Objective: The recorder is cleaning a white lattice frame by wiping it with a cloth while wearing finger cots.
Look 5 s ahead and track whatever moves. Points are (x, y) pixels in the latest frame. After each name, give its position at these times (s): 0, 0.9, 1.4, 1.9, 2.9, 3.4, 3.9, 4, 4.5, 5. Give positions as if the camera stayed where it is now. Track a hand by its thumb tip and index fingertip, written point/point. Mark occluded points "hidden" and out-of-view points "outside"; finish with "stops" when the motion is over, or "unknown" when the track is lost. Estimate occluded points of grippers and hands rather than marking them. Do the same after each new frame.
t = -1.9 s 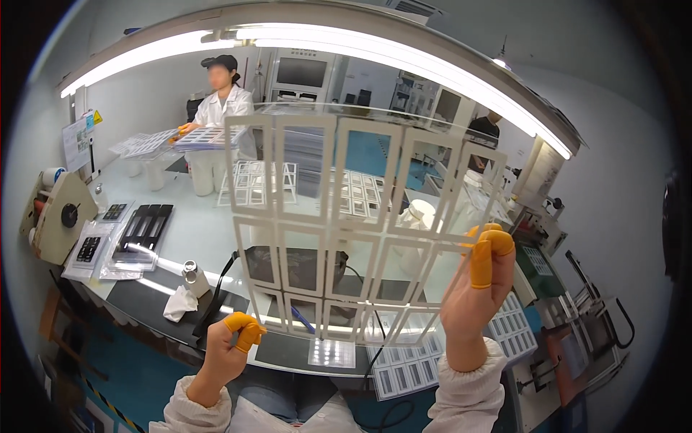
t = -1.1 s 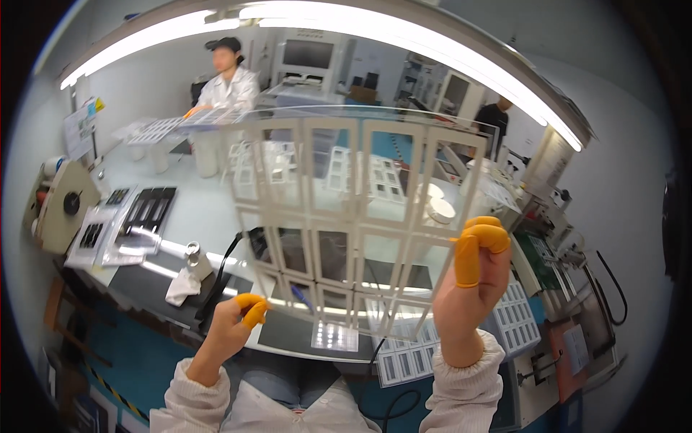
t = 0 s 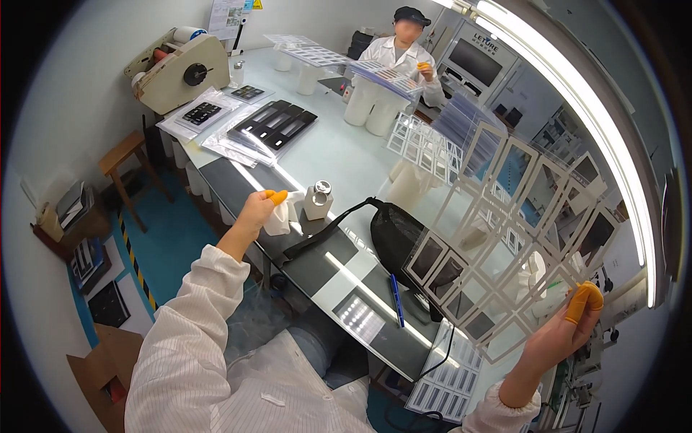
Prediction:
clear sheet with white lattice frame: (507, 238) (515, 250) (519, 254) (516, 253) (580, 141) (581, 99) (596, 102) (597, 99) (613, 134) (608, 122)
white wiping cloth: (283, 215) (346, 272) (327, 279) (323, 278) (332, 193) (516, 258) (639, 329) (637, 325) (596, 389) hidden
left hand: (280, 202)/(285, 201) (328, 270)/(320, 266) (323, 250)/(327, 247) (318, 261)/(318, 255) (313, 193)/(320, 188) (446, 236)/(466, 227) (543, 279)/(572, 273) (548, 276)/(574, 269) (496, 361)/(523, 356) (549, 328)/(580, 315)
right hand: (585, 301)/(588, 288) (587, 309)/(589, 296) (586, 316)/(588, 303) (586, 315)/(589, 303) (653, 231)/(655, 216) unknown

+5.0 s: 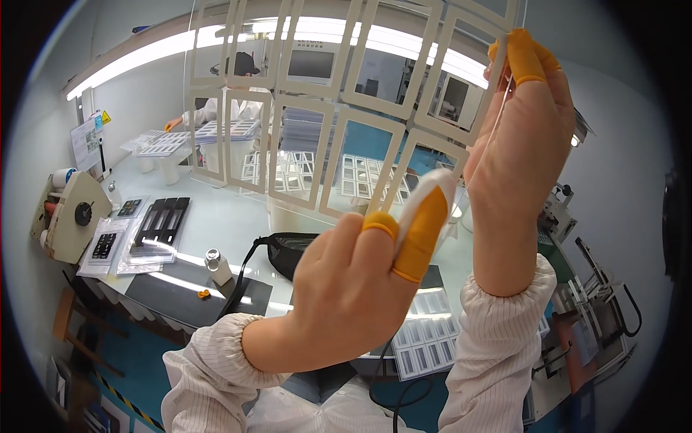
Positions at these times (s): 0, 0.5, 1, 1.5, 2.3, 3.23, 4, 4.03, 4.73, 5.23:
clear sheet with white lattice frame: (316, 63) (317, 65) (333, 68) (340, 63) (325, 92) (308, 162) (310, 177) (306, 180) (305, 239) (326, 239)
white wiping cloth: (428, 191) (427, 174) (390, 269) (386, 276) (381, 292) (369, 266) (400, 197) (405, 196) (338, 308) (340, 345)
left hand: (390, 252)/(400, 224) (385, 235)/(419, 189) (365, 307)/(377, 284) (366, 299)/(383, 280) (357, 291)/(380, 281) (362, 237)/(384, 236) (372, 219)/(396, 197) (380, 220)/(409, 195) (354, 293)/(364, 285) (341, 339)/(350, 330)
right hand: (524, 67)/(524, 49) (530, 68)/(524, 50) (526, 73)/(529, 61) (510, 89)/(514, 60) (492, 100)/(489, 81) (484, 153)/(483, 139) (478, 171)/(479, 154) (475, 172)/(476, 155) (453, 228)/(459, 205) (462, 232)/(469, 212)

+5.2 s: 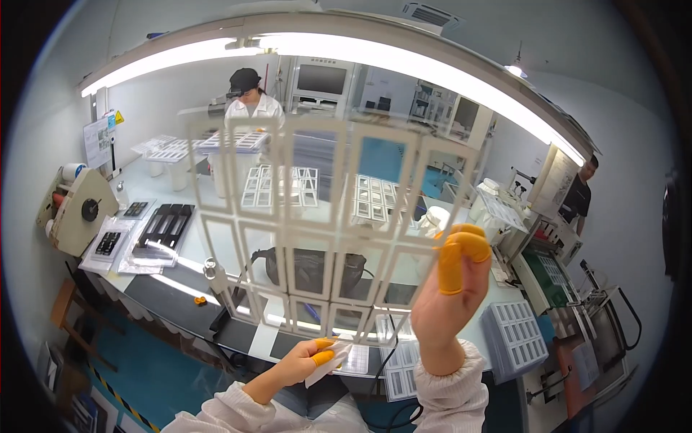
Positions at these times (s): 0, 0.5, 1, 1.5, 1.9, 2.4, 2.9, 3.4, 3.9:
clear sheet with white lattice frame: (311, 258) (441, 190) (437, 201) (431, 183) (467, 179) (447, 185) (417, 210) (379, 206) (375, 215)
white wiping cloth: (329, 362) (345, 338) (346, 328) (341, 319) (320, 282) (352, 318) (376, 317) hidden hidden
left hand: (331, 356)/(341, 348) (331, 351)/(344, 335) (356, 350)/(347, 326) (358, 329)/(343, 310) (321, 281)/(331, 269) (355, 328)/(360, 311) (384, 334)/(366, 318) (348, 308)/(338, 310) (350, 308)/(337, 311)
right hand: (450, 259)/(459, 239) (543, 203)/(535, 194) (541, 204)/(533, 197) (532, 190)/(528, 184) (563, 186)/(555, 179) (548, 202)/(542, 194) (534, 216)/(531, 209) (471, 229)/(472, 219) (481, 249)/(487, 232)

